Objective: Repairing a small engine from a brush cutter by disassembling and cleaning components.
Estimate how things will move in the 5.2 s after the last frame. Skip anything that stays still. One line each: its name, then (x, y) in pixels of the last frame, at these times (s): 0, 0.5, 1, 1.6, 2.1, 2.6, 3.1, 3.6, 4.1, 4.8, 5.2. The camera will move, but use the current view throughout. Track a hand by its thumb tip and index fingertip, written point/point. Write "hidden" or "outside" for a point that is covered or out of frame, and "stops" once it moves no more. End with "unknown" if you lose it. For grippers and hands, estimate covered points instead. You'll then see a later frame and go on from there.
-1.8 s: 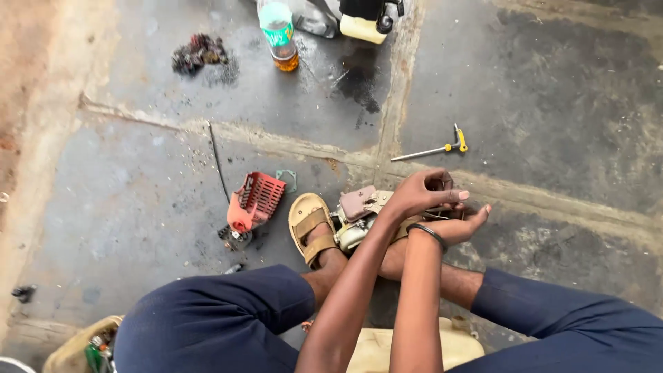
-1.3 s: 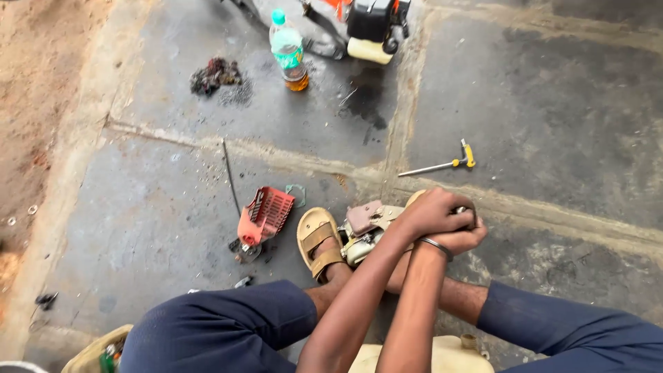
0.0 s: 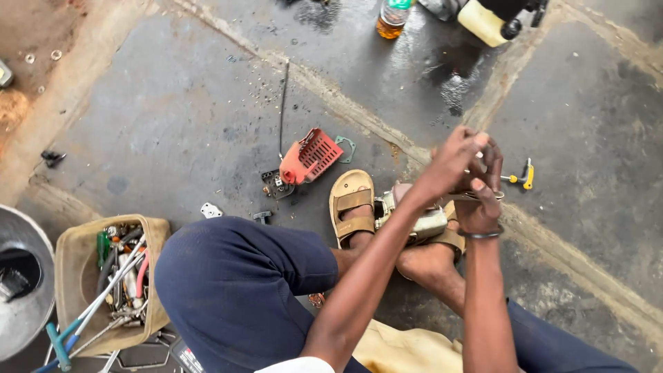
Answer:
metal locking pliers: (469, 186) (422, 171) (426, 176) (432, 170) (441, 173) (433, 168) (441, 172) (438, 175) (428, 177) (425, 185) (422, 180)
small engine block with muffler: (412, 214) (408, 216) (402, 222) (400, 219) (401, 215) (399, 209) (405, 208) (404, 211) (418, 211) (406, 214) (394, 213)
left hand: (481, 137)/(484, 141) (425, 152)/(418, 115) (420, 176)/(421, 138) (425, 180)/(428, 136) (432, 189)/(441, 139) (434, 178)/(429, 139) (435, 185)/(439, 159) (437, 190)/(434, 160) (430, 227)/(404, 176) (430, 228)/(393, 180) (424, 215)/(416, 182)
right hand: (476, 182)/(488, 136) (455, 185)/(461, 131) (445, 229)/(418, 158) (445, 204)/(446, 126) (455, 192)/(458, 135) (445, 190)/(439, 137) (449, 190)/(443, 157) (442, 185)/(436, 154) (440, 172)/(440, 172) (467, 161)/(455, 169) (458, 146)/(449, 169)

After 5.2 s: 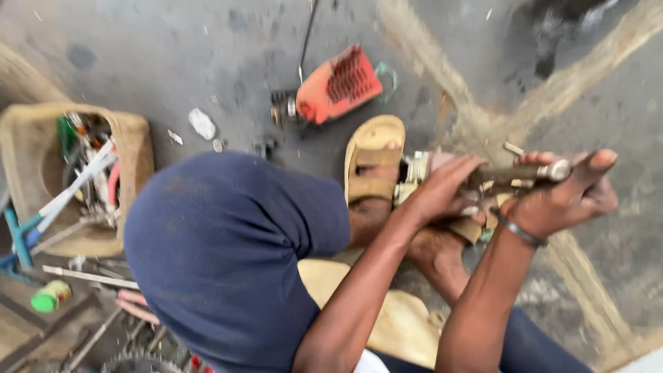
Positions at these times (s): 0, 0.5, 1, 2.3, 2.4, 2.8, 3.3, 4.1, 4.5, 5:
metal locking pliers: (515, 175) (516, 178) (514, 185) (544, 186) (545, 174) (534, 176) (508, 138) (510, 136) (515, 154) (524, 175)
small engine block with muffler: (435, 181) (427, 189) (429, 196) (442, 211) (438, 208) (442, 211) (427, 204) (447, 211) (428, 219) (423, 228)
left hand: (475, 200)/(486, 160) (500, 191)/(475, 170) (481, 199)/(472, 184) (510, 175)/(521, 165) (510, 167)/(516, 174) (470, 150)/(493, 171) (487, 156)/(490, 155) (470, 163)/(479, 168) (481, 162)/(489, 167) (472, 165)/(470, 178)
right hand: (610, 159)/(558, 173) (607, 144)/(556, 166) (600, 200)/(542, 181) (582, 154)/(643, 148) (568, 153)/(606, 150) (537, 147)/(552, 133) (495, 110)/(500, 138) (521, 83)/(510, 131) (517, 110)/(507, 145) (525, 134)/(511, 159)

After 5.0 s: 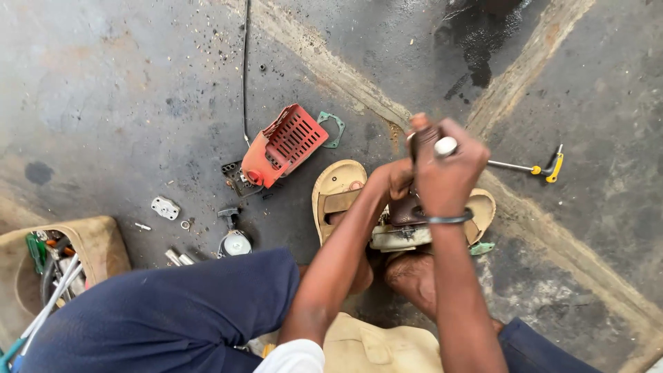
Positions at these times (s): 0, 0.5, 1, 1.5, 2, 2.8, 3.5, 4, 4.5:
metal locking pliers: (433, 151) (415, 172) (408, 197) (406, 184) (405, 195) (427, 173) (453, 187) (476, 187) (488, 180)
small engine block with muffler: (402, 224) (387, 229) (405, 247) (439, 221) (456, 198) (449, 194) (386, 200) (395, 217) (440, 218)
left hand: (428, 151)/(433, 164) (429, 142)/(438, 156) (357, 163)/(368, 174) (368, 163)/(378, 173) (382, 184)/(402, 196) (409, 162)/(419, 148) (412, 143)/(442, 155) (425, 142)/(444, 155) (452, 146)/(449, 160)
right hand: (417, 115)/(421, 140) (392, 141)/(415, 157) (376, 201)/(387, 197) (372, 169)/(390, 173) (381, 190)/(395, 194) (440, 164)/(453, 147) (443, 187)/(445, 160) (571, 189)/(504, 186) (564, 213)/(514, 183)

